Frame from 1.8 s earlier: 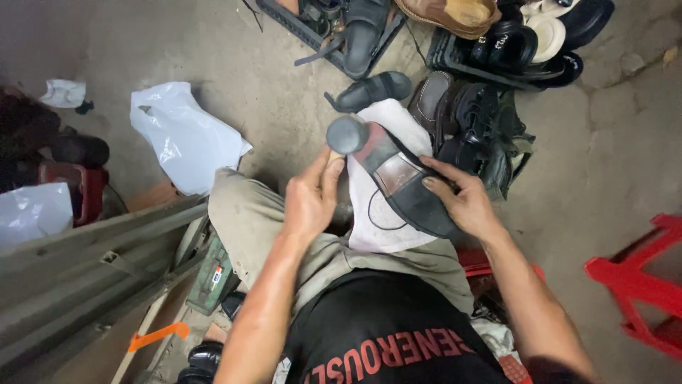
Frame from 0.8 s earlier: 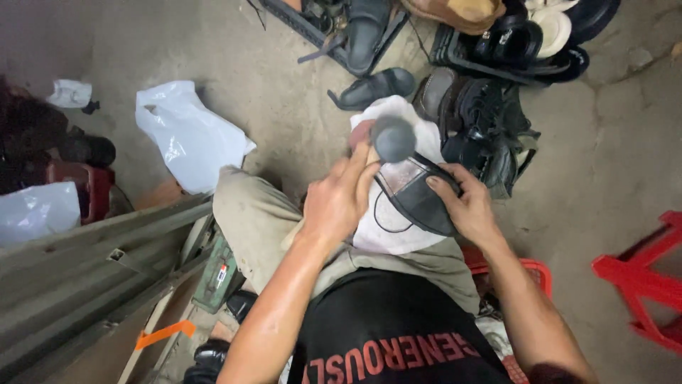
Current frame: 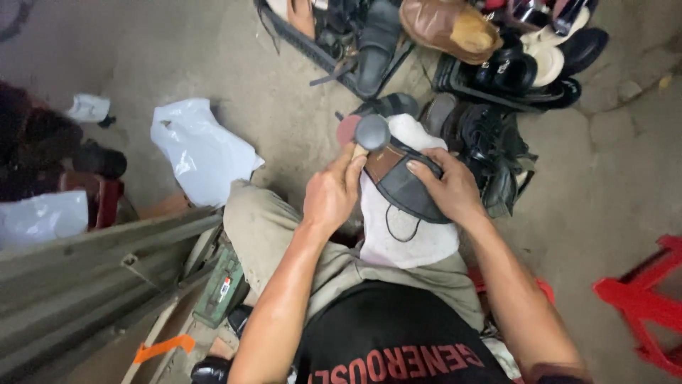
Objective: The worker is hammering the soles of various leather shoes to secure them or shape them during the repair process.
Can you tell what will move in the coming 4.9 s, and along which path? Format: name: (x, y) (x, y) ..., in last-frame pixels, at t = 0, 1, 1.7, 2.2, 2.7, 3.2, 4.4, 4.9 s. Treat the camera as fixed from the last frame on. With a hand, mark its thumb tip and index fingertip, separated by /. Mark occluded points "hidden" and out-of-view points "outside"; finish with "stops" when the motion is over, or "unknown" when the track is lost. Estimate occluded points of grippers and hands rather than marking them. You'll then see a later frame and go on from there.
rubber mallet with wooden handle: (370, 135) (402, 149) (374, 128) (392, 184) (399, 189) (413, 214) (385, 224) (373, 165)
black leather lace-up dress shoe: (400, 174) (404, 183) (418, 131) (420, 131) (445, 124) (461, 143) (467, 119) (445, 114)
left hand: (363, 157)/(355, 142) (388, 165)/(384, 170) (372, 154)/(370, 156) (368, 211)/(368, 216) (372, 221)/(372, 230) (398, 239)/(392, 209) (394, 245)/(360, 200) (375, 177)/(353, 149)
right hand: (411, 163)/(417, 150) (419, 181)/(423, 156) (440, 140)/(446, 127) (441, 150)/(450, 136) (456, 125)/(449, 146) (471, 148)/(470, 157) (494, 84)/(531, 68) (453, 83)/(478, 76)

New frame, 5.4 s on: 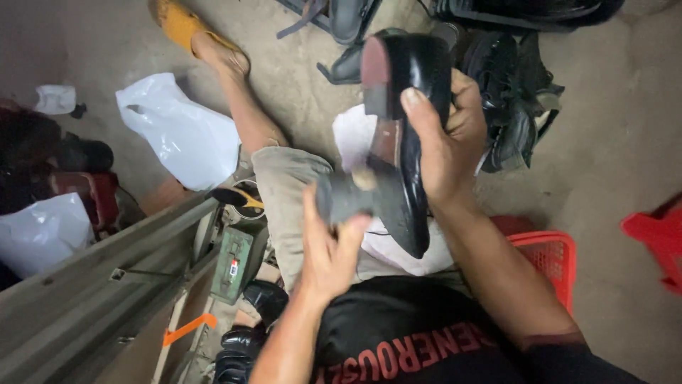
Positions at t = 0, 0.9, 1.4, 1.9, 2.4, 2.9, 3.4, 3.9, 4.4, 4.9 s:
rubber mallet with wooden handle: (352, 198) (341, 166) (326, 132) (292, 199) (306, 189) (327, 199) (331, 185) (302, 128) (299, 132) (318, 154)
black leather lace-up dress shoe: (405, 133) (400, 183) (393, 192) (352, 120) (370, 130) (374, 143) (377, 170) (373, 165) (371, 167) (393, 186)
left hand: (359, 209)/(332, 176) (331, 144)/(302, 128) (328, 156)/(310, 144) (283, 214)/(264, 179) (297, 195)/(285, 181) (333, 202)/(306, 183) (339, 192)/(306, 174) (296, 141)/(281, 137) (290, 133)/(304, 171) (302, 160)/(330, 180)
right hand: (412, 94)/(429, 77) (401, 149)/(412, 153) (398, 157)/(410, 165) (386, 172)/(378, 167) (375, 198)/(374, 191) (389, 211)/(387, 176) (388, 233)/(386, 202) (381, 241)/(390, 207) (376, 237)/(395, 229) (413, 209)/(430, 147)

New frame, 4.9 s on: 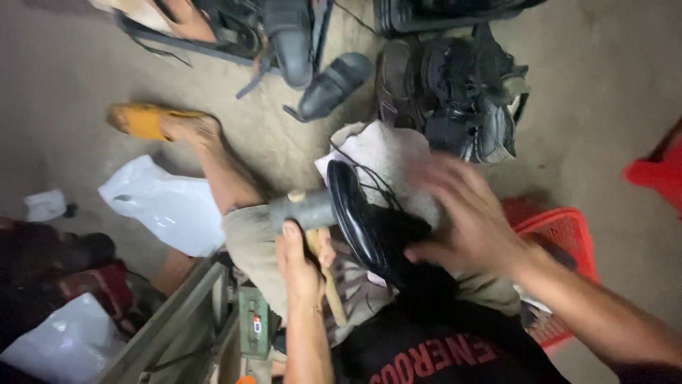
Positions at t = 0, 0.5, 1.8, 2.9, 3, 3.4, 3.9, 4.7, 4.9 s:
rubber mallet with wooden handle: (304, 213) (305, 303) (343, 347) (378, 272) (366, 260) (362, 269) (374, 306) (317, 222) (327, 237)
black leather lace-up dress shoe: (384, 235) (394, 311) (390, 296) (454, 277) (451, 272) (424, 257) (414, 252) (399, 255) (400, 253)
left hand: (289, 226)/(322, 234) (303, 334)/(284, 296) (364, 376)/(295, 322) (388, 302)/(341, 251) (379, 299)/(336, 254) (371, 288)/(332, 254) (392, 331)/(345, 286) (318, 238)/(277, 225) (307, 215)/(269, 204)
right hand: (409, 254)/(410, 187) (367, 340)/(332, 240) (389, 349)/(356, 297) (484, 353)/(474, 300) (483, 353)/(473, 299) (451, 294)/(453, 227) (385, 232)/(391, 223) (377, 234)/(391, 224) (377, 238)/(394, 230)

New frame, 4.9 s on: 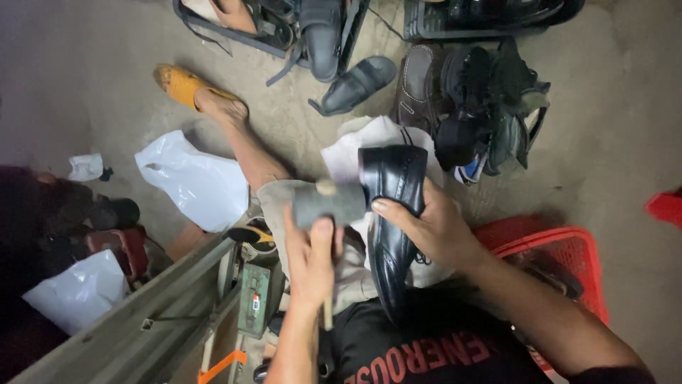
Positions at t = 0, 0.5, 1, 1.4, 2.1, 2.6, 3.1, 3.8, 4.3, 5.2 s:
rubber mallet with wooden handle: (328, 206) (289, 190) (298, 236) (330, 255) (335, 238) (317, 185) (326, 213) (296, 207) (302, 188) (303, 206)
black leather lace-up dress shoe: (392, 224) (372, 197) (366, 176) (374, 194) (384, 198) (389, 193) (397, 196) (381, 214) (386, 217) (370, 236)
left hand: (312, 178)/(280, 170) (274, 210)/(280, 197) (295, 264)/(284, 234) (332, 270)/(302, 236) (348, 246)/(317, 224) (322, 206)/(295, 183) (321, 222)/(304, 202) (285, 202)/(305, 243) (274, 185)/(316, 213) (274, 203)/(327, 223)
right hand: (373, 206)/(390, 203) (369, 212)/(379, 202) (378, 229)/(407, 235) (392, 259)/(401, 246) (397, 260)/(397, 234) (383, 255)/(373, 235) (395, 265)/(394, 233) (395, 277)/(395, 252) (395, 243)/(438, 210) (334, 260)/(335, 168)

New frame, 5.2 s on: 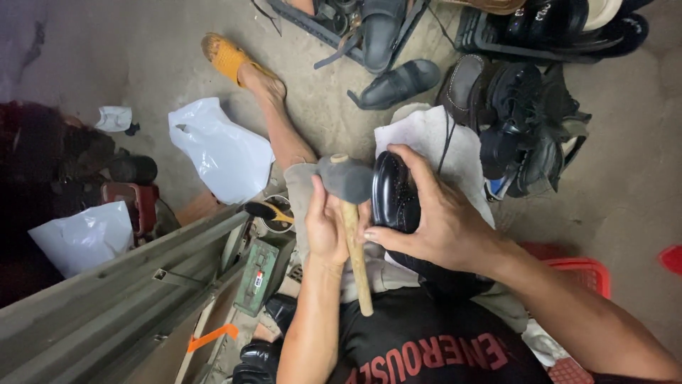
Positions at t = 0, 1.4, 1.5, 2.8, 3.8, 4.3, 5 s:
rubber mallet with wooden handle: (345, 186) (400, 305) (391, 252) (401, 211) (389, 198) (373, 191) (358, 144)
black leather lace-up dress shoe: (413, 222) (436, 226) (445, 237) (422, 179) (430, 200) (430, 203) (431, 206)
left hand: (317, 178)/(367, 205) (419, 339)/(354, 256) (410, 283)/(357, 228) (419, 223)/(375, 187) (401, 215)/(362, 186) (389, 188)/(339, 169) (368, 162)/(324, 152)
right hand: (374, 239)/(390, 150) (420, 297)/(416, 233) (436, 289)/(440, 235) (433, 256)/(452, 204) (438, 141)/(444, 152) (434, 161)/(446, 161) (431, 169)/(443, 162)

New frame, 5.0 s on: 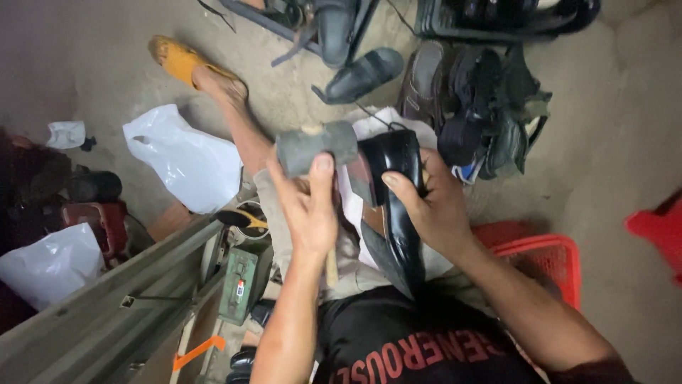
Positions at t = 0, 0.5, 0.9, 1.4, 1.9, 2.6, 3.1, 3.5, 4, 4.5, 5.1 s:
rubber mallet with wooden handle: (315, 150) (257, 219) (323, 219) (354, 219) (336, 185) (315, 203) (322, 228) (316, 221) (329, 213) (327, 147) (335, 183)
black leather lace-up dress shoe: (394, 208) (372, 187) (382, 166) (390, 166) (396, 157) (378, 178) (393, 242) (392, 253) (406, 245) (403, 211) (395, 201)
left hand: (325, 169)/(282, 160) (264, 251)/(239, 206) (341, 236)/(303, 208) (368, 232)/(322, 203) (352, 197)/(311, 173) (319, 201)/(275, 181) (324, 249)/(301, 211) (333, 244)/(281, 211) (338, 215)/(287, 184) (346, 159)/(290, 141) (348, 196)/(310, 167)
right hand: (390, 171)/(403, 161) (396, 239)/(397, 220) (418, 212)/(417, 206) (444, 221)/(430, 210) (436, 226)/(428, 212) (393, 269)/(396, 255) (430, 238)/(431, 186) (361, 197)/(348, 157) (364, 234)/(357, 154) (371, 201)/(359, 125) (381, 189)/(368, 133)

